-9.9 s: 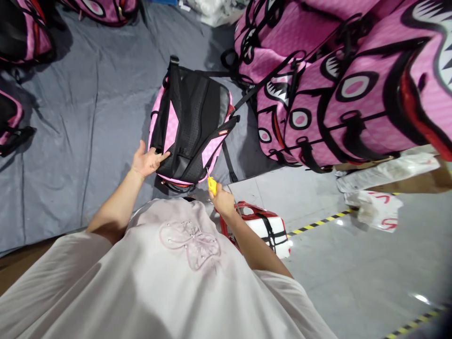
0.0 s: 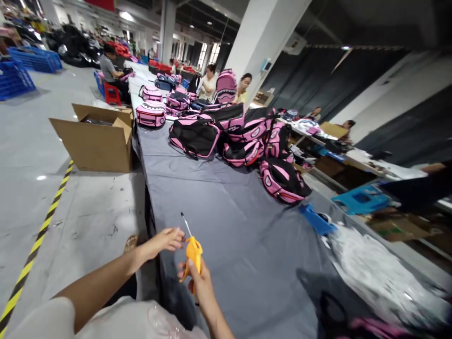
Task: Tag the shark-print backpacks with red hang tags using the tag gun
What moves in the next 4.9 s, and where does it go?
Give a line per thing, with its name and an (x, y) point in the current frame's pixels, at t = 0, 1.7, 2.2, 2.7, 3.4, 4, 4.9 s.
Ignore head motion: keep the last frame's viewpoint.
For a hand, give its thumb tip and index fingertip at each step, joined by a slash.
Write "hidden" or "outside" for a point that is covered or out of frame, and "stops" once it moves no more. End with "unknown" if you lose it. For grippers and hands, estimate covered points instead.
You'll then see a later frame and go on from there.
yellow gun tool with metal nozzle: (194, 254) hidden hidden (234, 214) (252, 213) (248, 228) (254, 262)
pink and black shark backpack: (194, 137) (219, 180) (216, 211) (205, 190) (212, 190) (215, 198) (224, 204)
left hand: (180, 230)/(182, 237) (212, 202)/(215, 204) (209, 195)/(210, 192) (200, 171)/(196, 182) (204, 185)/(204, 191) (193, 207)/(201, 202) (212, 219)/(214, 220)

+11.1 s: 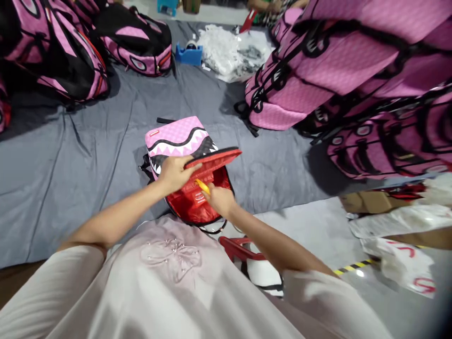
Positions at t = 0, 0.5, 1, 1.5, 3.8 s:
yellow gun tool with metal nozzle: (203, 187) (217, 175) (232, 203) (197, 197) (199, 180)
pink and black shark backpack: (188, 169) (170, 171) (173, 175) (181, 183) (184, 175)
left hand: (200, 164)/(190, 172) (162, 153)/(159, 163) (171, 154)/(165, 165) (182, 158)/(175, 166) (219, 240)/(213, 226)
right hand: (199, 194)/(205, 191) (215, 180)/(221, 183) (218, 209)/(226, 215) (203, 192)/(196, 205) (193, 172)/(206, 170)

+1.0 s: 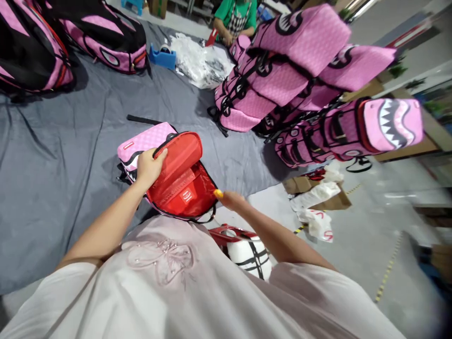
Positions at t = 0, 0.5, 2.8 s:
yellow gun tool with metal nozzle: (218, 194) (187, 193) (189, 177)
pink and black shark backpack: (168, 171) (178, 178) (174, 172)
left hand: (166, 151)/(160, 162) (178, 154)/(170, 163) (210, 228)/(203, 218)
right hand: (206, 201)/(215, 205) (191, 188)/(186, 200) (181, 170)/(195, 166)

